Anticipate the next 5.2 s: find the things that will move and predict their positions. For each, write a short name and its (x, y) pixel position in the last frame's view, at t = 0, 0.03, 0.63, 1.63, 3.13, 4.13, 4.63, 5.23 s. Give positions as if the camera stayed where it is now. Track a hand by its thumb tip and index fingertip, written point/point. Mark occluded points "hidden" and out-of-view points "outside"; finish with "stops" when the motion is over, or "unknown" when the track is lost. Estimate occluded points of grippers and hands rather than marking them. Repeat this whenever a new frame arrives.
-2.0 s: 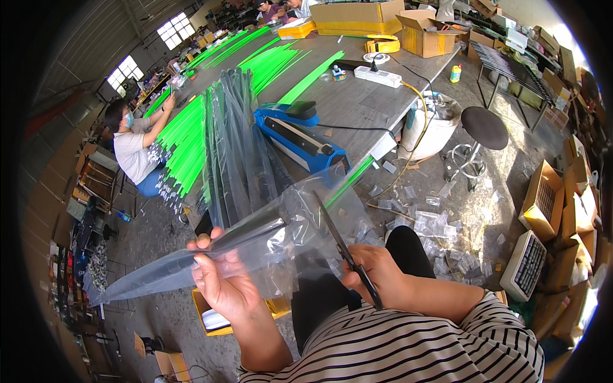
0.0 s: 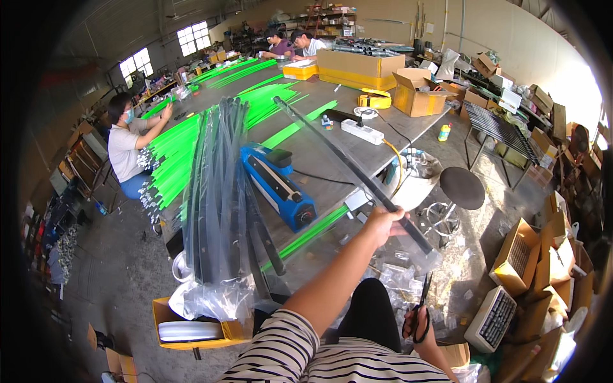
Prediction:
black scissors: (420, 308) (420, 309) (366, 308) (346, 305) (338, 309) (334, 305) stops
left hand: (403, 210)/(405, 211) (402, 207)/(404, 209) (340, 301)/(332, 293) (318, 277)/(314, 278) (317, 282)/(314, 283) (308, 280)/(306, 282) (308, 278)/(306, 284) (313, 279)/(310, 280)
right hand: (426, 306)/(408, 318) (425, 306)/(407, 318) (363, 319)/(375, 317) (341, 312)/(353, 309) (332, 316)/(348, 310) (330, 316)/(343, 311) stops

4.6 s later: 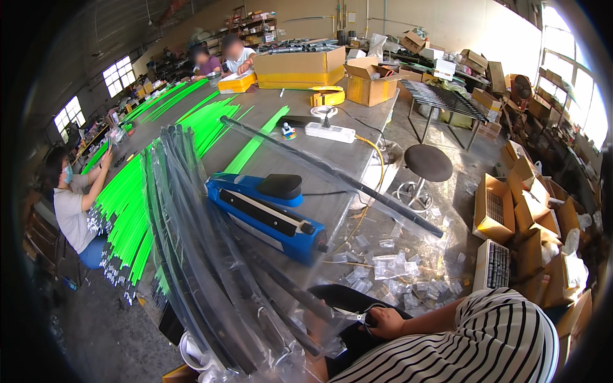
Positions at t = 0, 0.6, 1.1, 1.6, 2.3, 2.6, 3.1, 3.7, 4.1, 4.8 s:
black scissors: (362, 318) (360, 317) (369, 315) (400, 281) (311, 288) (314, 287) (362, 292) (429, 237) (424, 236) (390, 324)
black strip in clear plastic sleeve: hidden hidden hidden hidden (245, 278) (256, 274) (270, 271) (173, 333) (174, 359) (181, 363)
left hand: (321, 301)/(320, 306) (324, 298)/(321, 301) (332, 302)/(329, 306) outside (359, 349)/(349, 360) (294, 350)/(298, 351) (283, 288)/(293, 269) (176, 332)/(167, 309) (167, 368)/(153, 349) (170, 371)/(158, 355)
right hand: (363, 329)/(372, 319) (361, 331)/(372, 318) (367, 327)/(380, 317) (384, 294)/(390, 291) (295, 310)/(301, 315) (300, 316)/(295, 317) (362, 335)/(341, 339) (417, 282)/(411, 267) (391, 286)/(402, 262) (379, 342)/(375, 317)

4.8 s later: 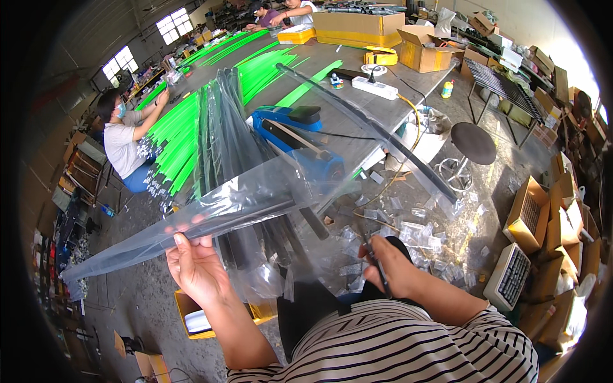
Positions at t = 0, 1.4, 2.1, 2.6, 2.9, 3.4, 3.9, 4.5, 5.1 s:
black scissors: (376, 263) (355, 242) (357, 240) (356, 236) (357, 237) (360, 236) (408, 236) (439, 263) (383, 264)
black strip in clear plastic sleeve: (187, 237) (197, 244) (199, 245) (201, 247) (201, 248) (202, 248) (270, 170) (365, 141) (325, 151)
left hand: (176, 240)/(172, 226) (188, 248)/(183, 233) (189, 252)/(184, 236) (190, 254)/(186, 238) (192, 258)/(190, 241) (195, 256)/(189, 239) (299, 179)/(300, 165) (415, 180)/(410, 183) (257, 287)/(250, 285)
right hand: (359, 275)/(367, 254) (339, 261)/(357, 261) (339, 258)/(359, 256) (342, 257)/(357, 257) (339, 257)/(360, 257) (343, 254)/(359, 254) (404, 238)/(395, 256) (440, 260)/(431, 280) (394, 289)/(394, 267)

